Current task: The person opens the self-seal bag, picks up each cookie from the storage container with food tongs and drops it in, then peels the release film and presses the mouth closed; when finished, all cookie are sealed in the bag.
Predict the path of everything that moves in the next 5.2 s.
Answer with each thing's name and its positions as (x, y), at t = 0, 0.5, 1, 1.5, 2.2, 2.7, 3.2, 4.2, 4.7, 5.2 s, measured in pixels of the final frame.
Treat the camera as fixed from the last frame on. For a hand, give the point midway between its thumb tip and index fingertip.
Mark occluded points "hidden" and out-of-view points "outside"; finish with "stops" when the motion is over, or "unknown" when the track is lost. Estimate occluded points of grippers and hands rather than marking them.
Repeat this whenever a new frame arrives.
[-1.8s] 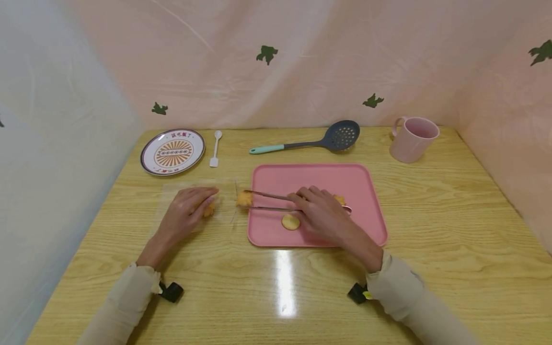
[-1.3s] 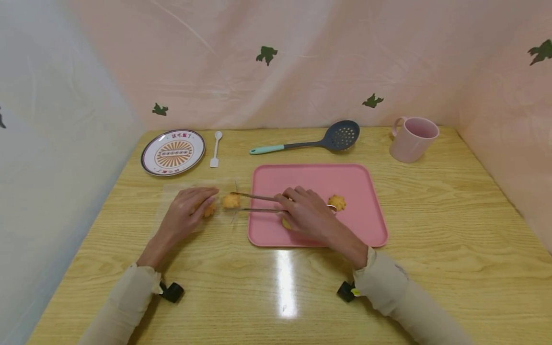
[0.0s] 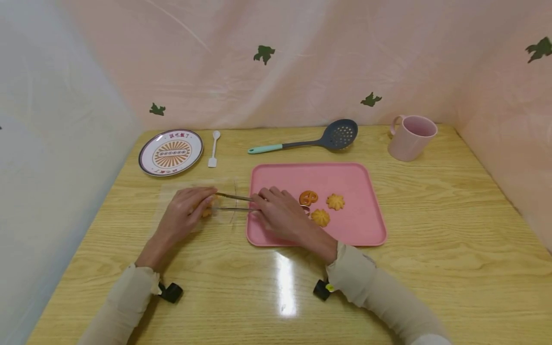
metal food tongs: (256, 204) (254, 206) (261, 206) (276, 206) (307, 206) (328, 206) (348, 210) (360, 213) stops
right hand: (252, 207) (249, 208) (255, 208) (271, 208) (304, 207) (325, 207) (344, 212) (356, 213) stops

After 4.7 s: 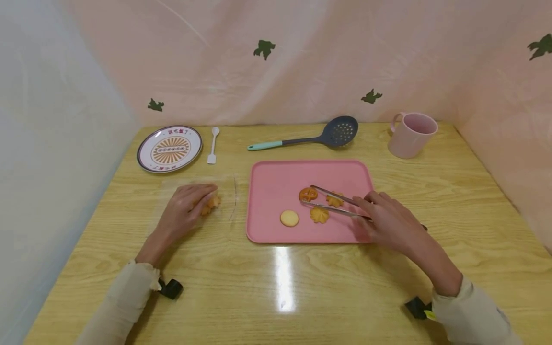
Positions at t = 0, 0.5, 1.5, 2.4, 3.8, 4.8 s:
metal food tongs: (359, 210) (358, 209) (351, 207) (320, 203) (274, 200) (259, 201)
brown pretzel-shaped cookie: (308, 195) (308, 195) (301, 193) (270, 193) (225, 195) (214, 198)
right hand: (354, 212) (354, 211) (347, 208) (316, 205) (270, 203) (254, 204)

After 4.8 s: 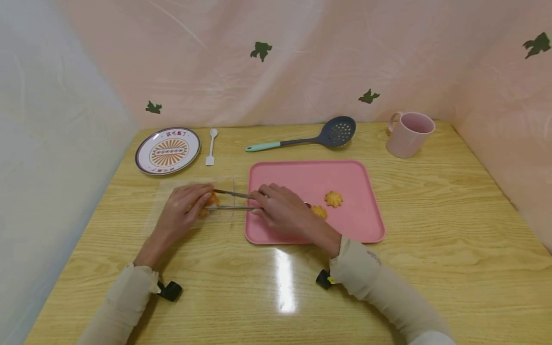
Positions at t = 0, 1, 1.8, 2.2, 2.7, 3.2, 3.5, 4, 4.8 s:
metal food tongs: (257, 202) (260, 203) (299, 203) (326, 202) (349, 205) (370, 211) (379, 214) (385, 217) (388, 218)
right hand: (252, 205) (256, 205) (295, 204) (322, 202) (347, 206) (366, 212) (373, 215) (380, 219) (382, 220)

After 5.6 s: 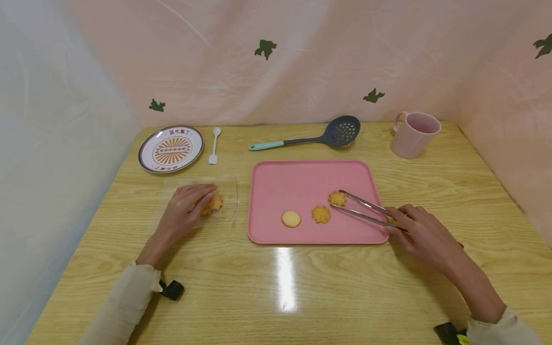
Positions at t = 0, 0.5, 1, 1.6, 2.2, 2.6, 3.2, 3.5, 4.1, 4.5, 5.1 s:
metal food tongs: (392, 219) (391, 218) (391, 219) (391, 218) (379, 211) (362, 208) (335, 202) (319, 200) (297, 197) (281, 198) (271, 199)
yellow flower-shaped cookie: (337, 198) (337, 198) (337, 200) (336, 199) (322, 195) (307, 192) (284, 191) (268, 192) (248, 191) (232, 194) (221, 197)
right hand: (385, 222) (384, 220) (384, 220) (383, 219) (371, 211) (358, 207) (332, 202) (317, 202) (295, 199) (279, 199) (267, 201)

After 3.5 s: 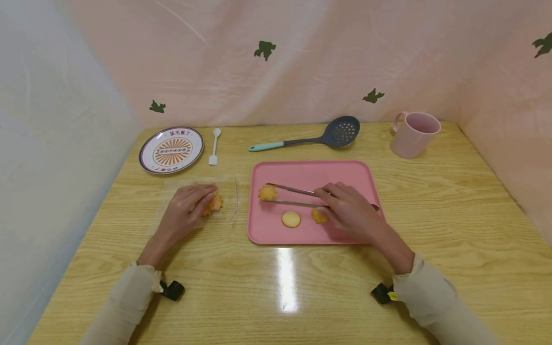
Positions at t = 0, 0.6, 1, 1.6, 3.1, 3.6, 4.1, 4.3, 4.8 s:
metal food tongs: (318, 200) (297, 198) (281, 199) (270, 200) (264, 202) (292, 202) (314, 203) (321, 206) (334, 213)
yellow flower-shaped cookie: (267, 193) (248, 192) (232, 195) (221, 198) (217, 200) stops
right hand: (317, 202) (295, 200) (278, 200) (267, 202) (262, 204) (289, 203) (310, 205) (317, 207) (331, 214)

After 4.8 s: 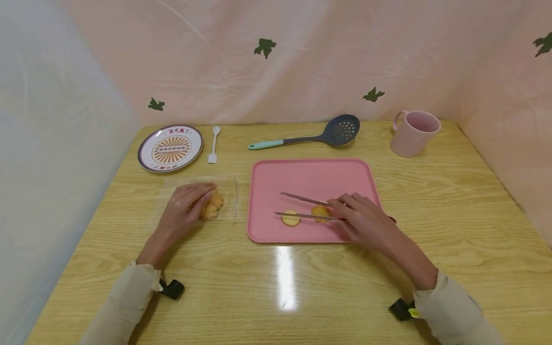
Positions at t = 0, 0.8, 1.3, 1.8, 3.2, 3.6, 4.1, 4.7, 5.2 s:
metal food tongs: (334, 212) (347, 224) (348, 222) (348, 221) (345, 217) (338, 212) (320, 205) (299, 201) (285, 201)
pale round cookie: (291, 218) (291, 218) (291, 218) (290, 216) (288, 213) (283, 207) (266, 202) (246, 198) (231, 199)
right hand: (331, 212) (340, 222) (339, 223) (339, 224) (339, 219) (335, 214) (317, 207) (297, 203) (281, 202)

